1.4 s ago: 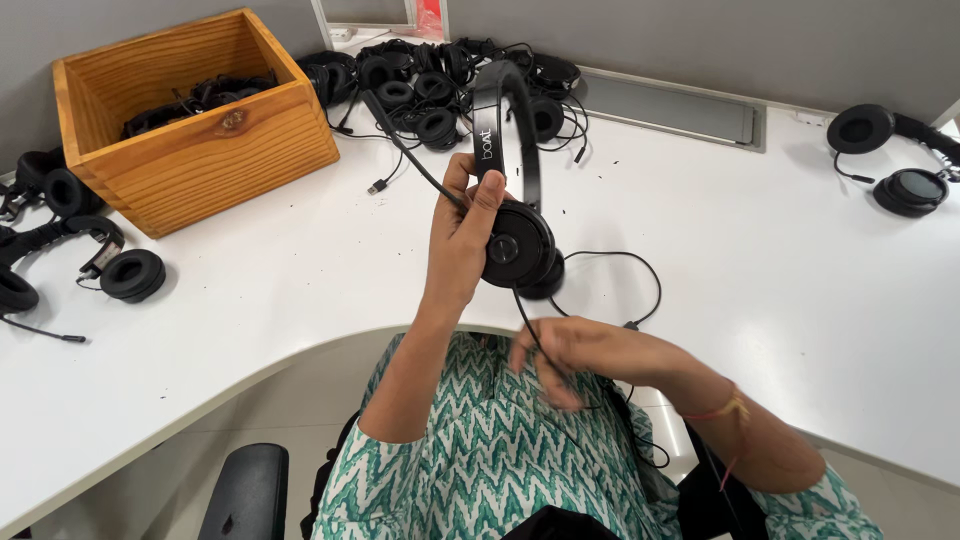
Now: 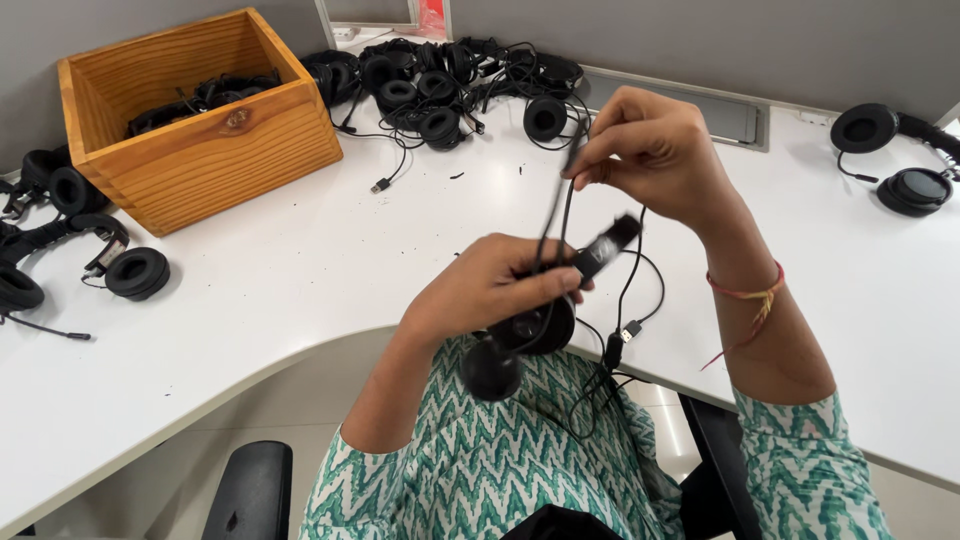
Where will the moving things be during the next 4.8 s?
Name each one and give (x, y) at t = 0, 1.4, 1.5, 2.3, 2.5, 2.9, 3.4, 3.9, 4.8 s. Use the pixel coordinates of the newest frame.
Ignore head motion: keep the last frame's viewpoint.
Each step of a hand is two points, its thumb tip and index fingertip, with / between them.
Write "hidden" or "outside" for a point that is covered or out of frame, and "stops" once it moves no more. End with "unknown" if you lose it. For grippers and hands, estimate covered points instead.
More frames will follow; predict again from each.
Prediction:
black wired boAt headset with microphone: (552, 297) (560, 226) (558, 224) (534, 204) (520, 199) (514, 187) (532, 247) (531, 290) (546, 287)
left hand: (572, 278)/(580, 284) (522, 224)/(543, 239) (521, 219)/(542, 226) (513, 206)/(531, 213) (493, 198)/(515, 201) (508, 192)/(518, 199) (541, 221)/(531, 229) (538, 271)/(544, 256) (541, 265)/(551, 262)
right hand: (578, 170)/(577, 166) (589, 245)/(570, 222) (563, 264)/(554, 250) (558, 239)/(544, 246) (565, 247)/(548, 257) (628, 279)/(611, 250) (602, 243)/(589, 250) (584, 135)/(573, 131) (544, 204)/(539, 202)

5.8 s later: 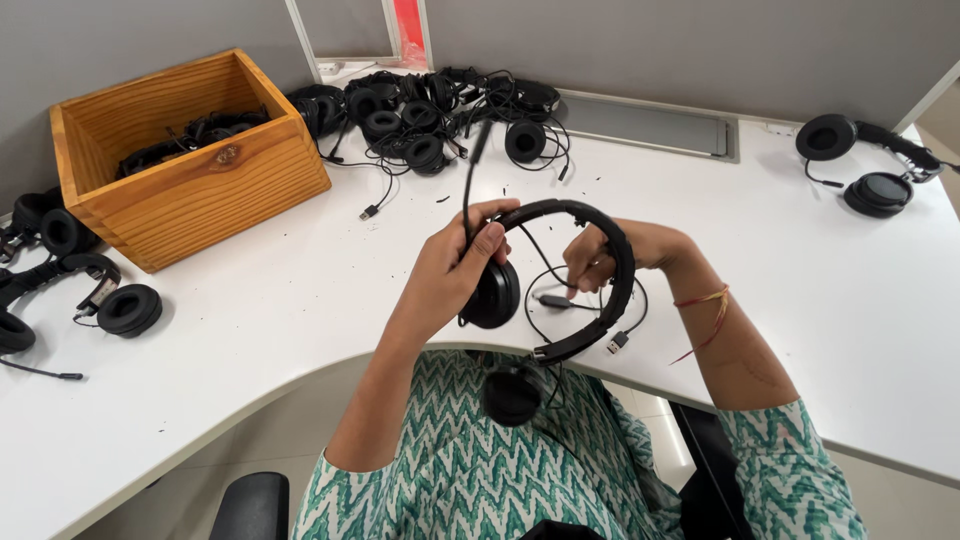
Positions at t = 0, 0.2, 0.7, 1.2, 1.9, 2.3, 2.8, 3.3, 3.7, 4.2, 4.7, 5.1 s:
black wired boAt headset with microphone: (533, 293) (527, 292) (536, 269) (530, 252) (550, 305) (532, 293) (532, 282) (490, 223) (510, 214) (504, 193) (501, 223) (503, 211)
left hand: (500, 227)/(513, 211) (506, 230)/(507, 237) (492, 213)/(496, 232) (480, 201)/(488, 190) (543, 255)/(525, 233) (532, 249)/(539, 219) (488, 219)/(509, 204) (417, 168)/(432, 145) (453, 162)/(467, 135) (433, 131)/(448, 105) (462, 148)/(477, 135) (452, 139)/(463, 122)
right hand: (583, 290)/(578, 289) (587, 293)/(580, 290) (651, 137)/(642, 134) (537, 277)/(525, 251) (562, 193)/(563, 187) (547, 205)/(554, 203) (580, 247)/(577, 249) (610, 180)/(603, 222) (606, 196)/(589, 207) (569, 207)/(552, 214) (537, 230)/(514, 239) (521, 264)/(498, 241)

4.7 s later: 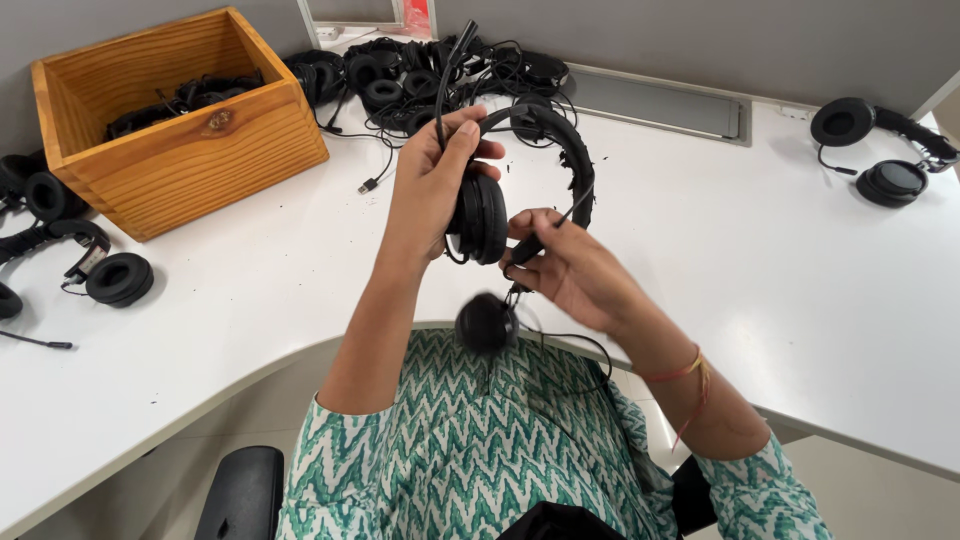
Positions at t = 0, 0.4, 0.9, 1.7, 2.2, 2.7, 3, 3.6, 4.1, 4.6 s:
black wired boAt headset with microphone: (507, 207) (509, 194) (440, 144) (454, 132) (513, 147) (557, 202) (562, 180) (563, 201) (526, 202) (534, 220)
left hand: (470, 126)/(485, 114) (459, 117)/(471, 100) (339, 85)/(352, 52) (340, 81)/(350, 39) (418, 92)/(429, 47) (520, 143)/(536, 99) (531, 153)/(535, 94) (542, 183)/(546, 122) (530, 201)/(506, 182) (526, 201)/(502, 209)
right hand: (543, 215)/(520, 224) (527, 250)/(504, 226) (586, 277)/(580, 287) (797, 130)/(787, 149) (659, 210)/(645, 195) (564, 193)/(552, 146) (538, 172)/(517, 123) (533, 188)/(520, 203) (560, 201)/(565, 188) (550, 204)/(545, 193)

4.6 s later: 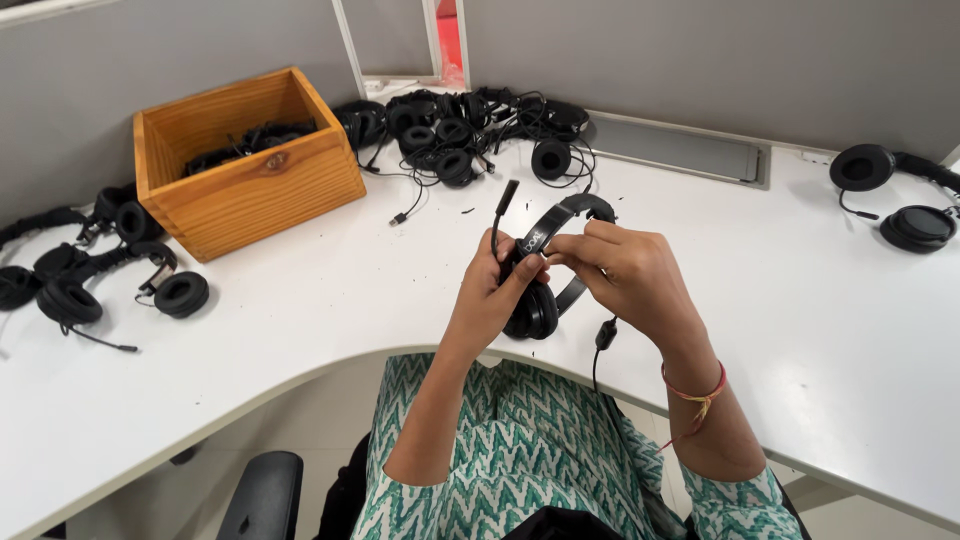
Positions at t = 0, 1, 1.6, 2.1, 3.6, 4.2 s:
black wired boAt headset with microphone: (545, 273) (547, 284) (523, 260) (566, 240) (542, 210) (527, 163)
left hand: (536, 253)/(513, 259) (561, 251)/(527, 238) (651, 283)/(652, 251) (589, 230)/(556, 198) (507, 162)/(524, 135) (497, 123)/(506, 109)
right hand: (560, 258)/(556, 248) (555, 224)/(562, 227) (552, 212)/(556, 215) (560, 189)/(574, 193) (558, 192)/(542, 180) (565, 199)/(565, 170)

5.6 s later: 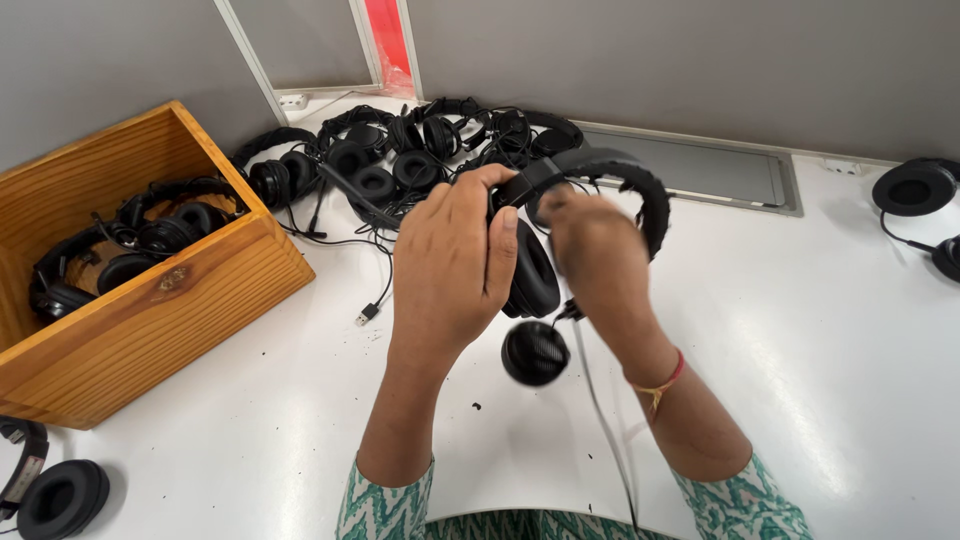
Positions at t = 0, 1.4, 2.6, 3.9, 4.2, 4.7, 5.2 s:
black wired boAt headset with microphone: (552, 255) (509, 208) (494, 182) (543, 225) (534, 236) (549, 253) (581, 298)
left hand: (511, 209)/(507, 182) (390, 183)/(402, 158) (384, 181)/(382, 152) (473, 198)/(462, 167) (479, 197)/(469, 172) (563, 248)/(541, 201) (595, 290)/(582, 258)
right hand: (553, 215)/(548, 212) (797, 189)/(806, 189) (613, 337)/(608, 328) (531, 259)/(511, 240) (583, 222)/(561, 216) (620, 280)/(598, 270) (653, 255)/(634, 253)

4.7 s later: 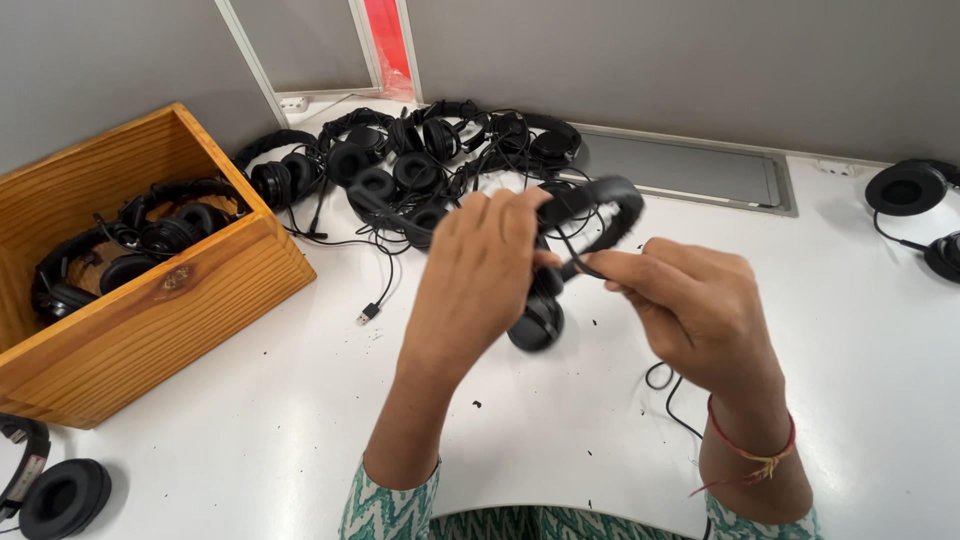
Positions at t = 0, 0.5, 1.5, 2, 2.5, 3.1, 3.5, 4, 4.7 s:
black wired boAt headset with microphone: (547, 247) (579, 292) (548, 265) (540, 259) (532, 257) (547, 265) (554, 270) (573, 294) (565, 290)
left hand: (561, 243)/(540, 197) (593, 283)/(579, 252) (547, 231)/(523, 206) (523, 212)/(503, 199) (510, 205)/(480, 190) (561, 242)/(527, 188) (567, 245)/(546, 212) (580, 287)/(559, 262) (559, 273)/(550, 245)
right hand: (617, 273)/(595, 264) (649, 248)/(630, 246) (662, 217)/(655, 218) (500, 323)/(487, 266) (569, 243)/(554, 239) (605, 308)/(573, 283) (567, 321)/(577, 309) (604, 233)/(618, 220) (600, 211)/(601, 204)

